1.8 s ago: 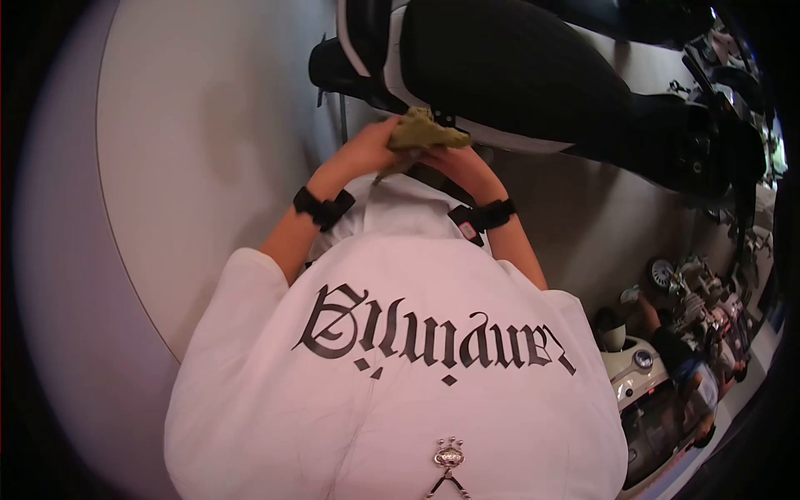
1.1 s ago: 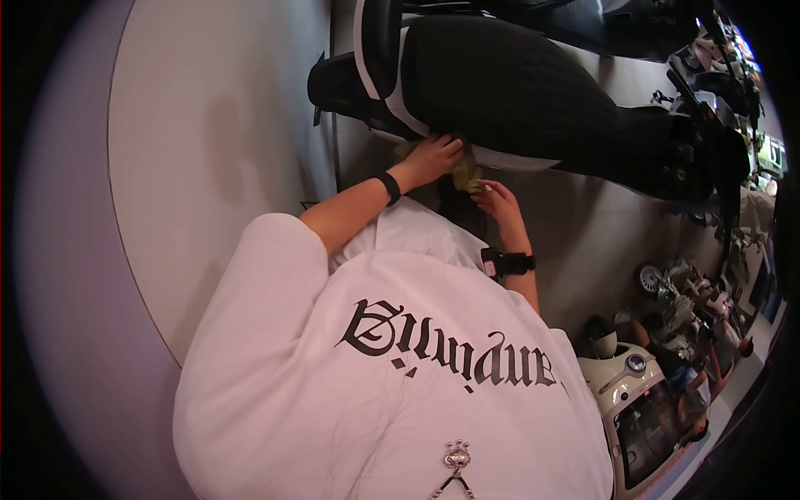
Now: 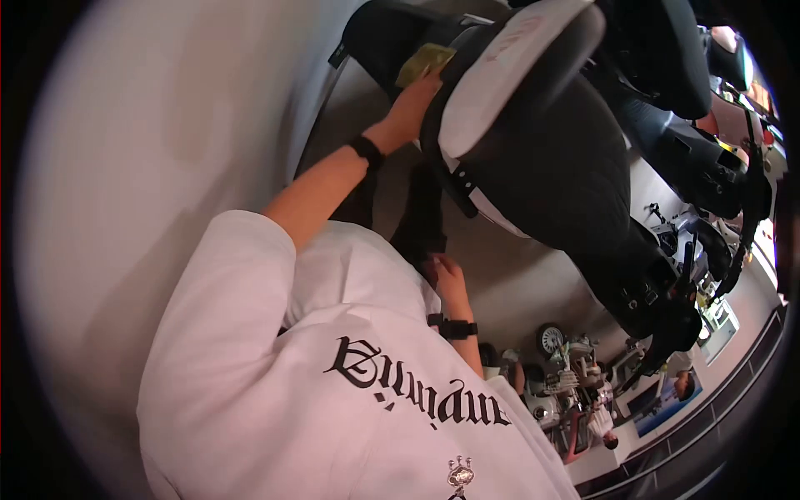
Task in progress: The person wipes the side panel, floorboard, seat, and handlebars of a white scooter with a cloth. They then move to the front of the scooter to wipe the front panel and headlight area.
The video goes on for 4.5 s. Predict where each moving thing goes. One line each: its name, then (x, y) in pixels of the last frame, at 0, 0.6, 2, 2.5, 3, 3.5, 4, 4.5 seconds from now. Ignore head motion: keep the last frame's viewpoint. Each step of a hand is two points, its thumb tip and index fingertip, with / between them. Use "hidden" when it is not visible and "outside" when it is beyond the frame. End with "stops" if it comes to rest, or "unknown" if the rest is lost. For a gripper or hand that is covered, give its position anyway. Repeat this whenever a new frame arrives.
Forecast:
olive green cleaning cloth: (425, 62) (455, 56) (395, 68) (384, 14) (389, 117) (408, 149) (421, 123) (411, 104)
left hand: (440, 104)/(450, 79) (457, 93)/(469, 52) (376, 81)/(394, 57) (364, 20)/outside (378, 128)/(378, 114) (402, 160)/(400, 156) (419, 137)/(417, 118) (406, 135)/(401, 118)
right hand: (436, 261)/(429, 255) (407, 211)/(400, 210) (382, 142)/(377, 136) (388, 143)/(382, 137) (377, 150)/(375, 145) (415, 161)/(404, 152) (416, 148)/(406, 139) (407, 140)/(397, 131)

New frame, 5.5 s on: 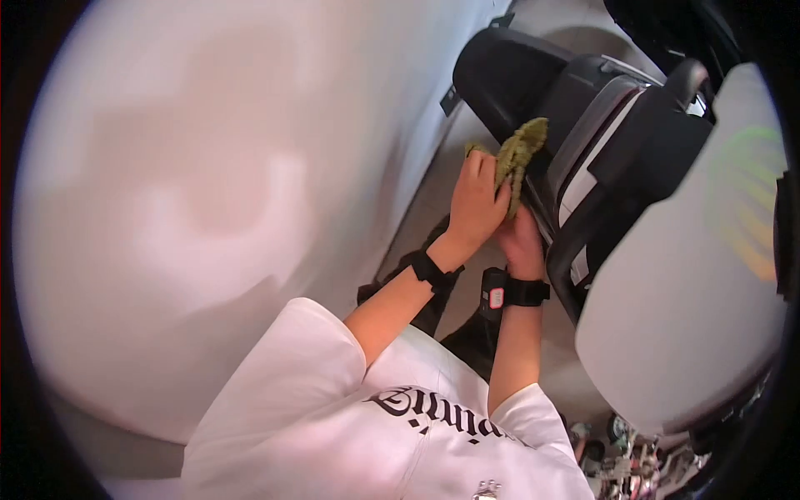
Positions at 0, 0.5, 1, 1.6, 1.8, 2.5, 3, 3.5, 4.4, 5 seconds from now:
olive green cleaning cloth: (519, 155) (519, 221) (609, 342) (708, 294) (718, 345) (718, 342) (718, 342) (708, 346) (731, 183) (757, 208)
left hand: (507, 187)/(499, 165) (504, 224)/(514, 215) (486, 210)/(489, 202) (647, 451)/(668, 437) unknown
right hand: (505, 199)/(501, 183) (528, 256)/(545, 244) (610, 345)/(610, 337) (674, 331)/(690, 315) (693, 364)/(708, 348) (695, 360)/(708, 347) (695, 361)/(705, 344) (676, 375)/(688, 361) (673, 402)/(674, 393) (667, 385)/(671, 372)

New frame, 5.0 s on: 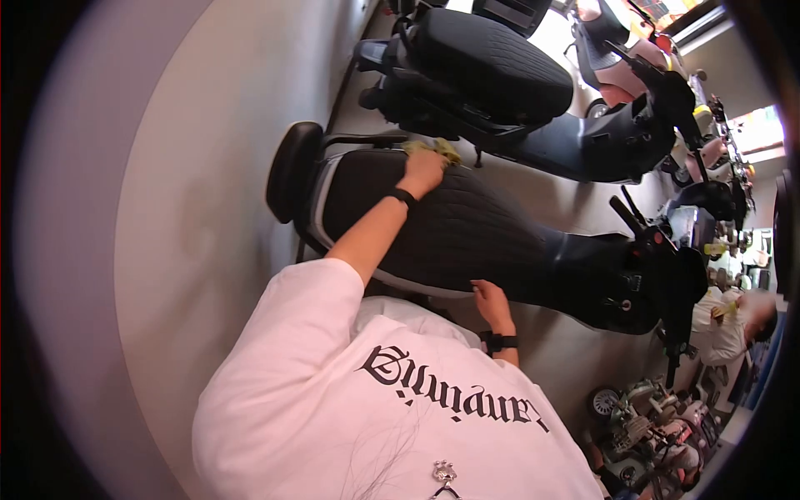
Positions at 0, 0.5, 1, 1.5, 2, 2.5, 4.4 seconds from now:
olive green cleaning cloth: (435, 150) (429, 150) (537, 224) (367, 144) (408, 260) (258, 167) (318, 244)
left hand: (438, 166)/(439, 165) (446, 161)/(443, 161) (519, 238)/(530, 234) (372, 158)/(372, 151) (410, 227)/(420, 217) (233, 165)/(218, 127) (287, 227)/(307, 205)
right hand: (476, 289)/(474, 282) (467, 317)/(465, 310) (465, 330)/(465, 325) (437, 247)/(436, 248) (422, 218)/(412, 208) (281, 154)/(277, 127) (340, 235)/(333, 217)

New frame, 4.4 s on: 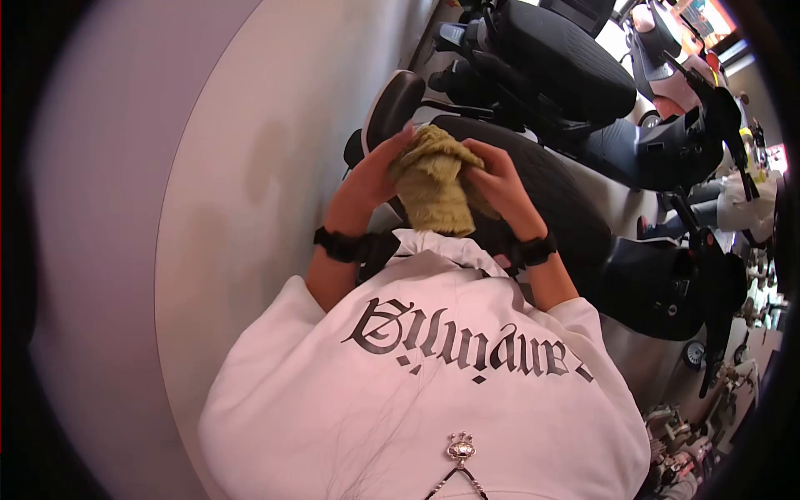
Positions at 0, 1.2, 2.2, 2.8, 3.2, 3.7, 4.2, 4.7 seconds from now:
olive green cleaning cloth: (434, 179) (514, 209) (552, 262) (623, 395) (635, 410) (714, 353) (727, 292) (730, 339)
left hand: (408, 152)/(425, 138) (484, 163)/(504, 186) (535, 310)/(553, 300) (626, 382)/(646, 373) (645, 404)/(650, 396) (714, 337)/(725, 332) (716, 298)/(725, 285) (724, 340)/(733, 329)
right hand: (459, 173)/(451, 154) (563, 198)/(553, 182) (573, 274)/(565, 260) (633, 389)/(639, 376) (645, 411)/(646, 402) (710, 368)/(720, 366) (712, 312)/(725, 298) (716, 346)/(729, 336)

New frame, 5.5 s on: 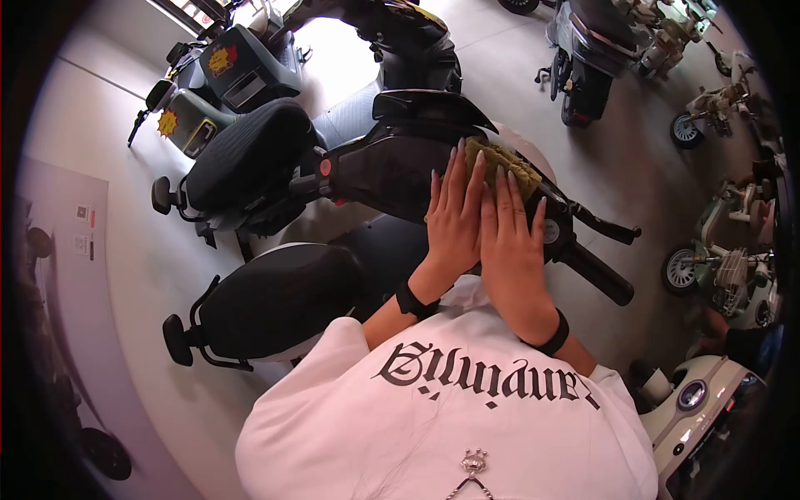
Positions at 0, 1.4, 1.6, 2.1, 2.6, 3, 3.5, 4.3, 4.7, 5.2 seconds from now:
olive green cleaning cloth: (500, 166) (388, 150) (427, 149) (560, 245) (600, 270) (566, 255) (586, 276) (645, 165) (610, 214) (613, 220)
left hand: (481, 200)/(471, 156) (395, 178)/(376, 146) (424, 179)/(413, 145) (582, 269)/(603, 240) (581, 275)/(607, 246) (607, 289)/(615, 270) (618, 306)/(625, 290) (623, 280)/(621, 260) (628, 269)/(620, 264) (625, 273)/(617, 269)
right hand: (483, 228)/(484, 182) (389, 206)/(379, 170) (422, 213)/(414, 173) (588, 300)/(606, 265) (625, 297)/(630, 274) (620, 277)/(626, 259) (644, 276)/(637, 265) (653, 168)/(643, 153) (625, 214)/(603, 212) (624, 222)/(604, 217)

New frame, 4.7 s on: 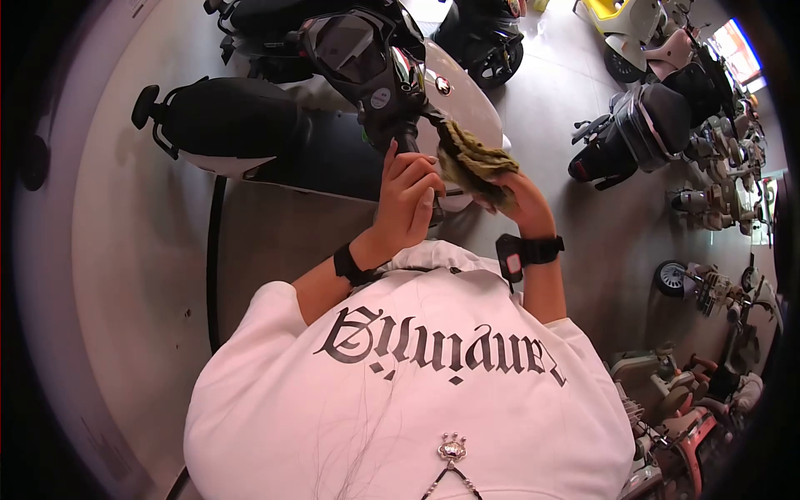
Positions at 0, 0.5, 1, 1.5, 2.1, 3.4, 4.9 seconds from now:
olive green cleaning cloth: (475, 162) (474, 169) (448, 153) (450, 161) (443, 33) (303, 22) (367, 45)
left hand: (434, 193)/(439, 194) (428, 195)/(432, 196) (430, 200)/(434, 195) (428, 201)/(436, 197) (354, 113)/(354, 78) (322, 27)/(321, 12) (363, 63)/(376, 32)
right hand: (490, 172)/(471, 158) (484, 178)/(468, 162) (470, 186)/(456, 164) (471, 185)/(460, 169) (467, 55)/(441, 25) (302, 33)/(297, 17) (541, 50)/(543, 45)

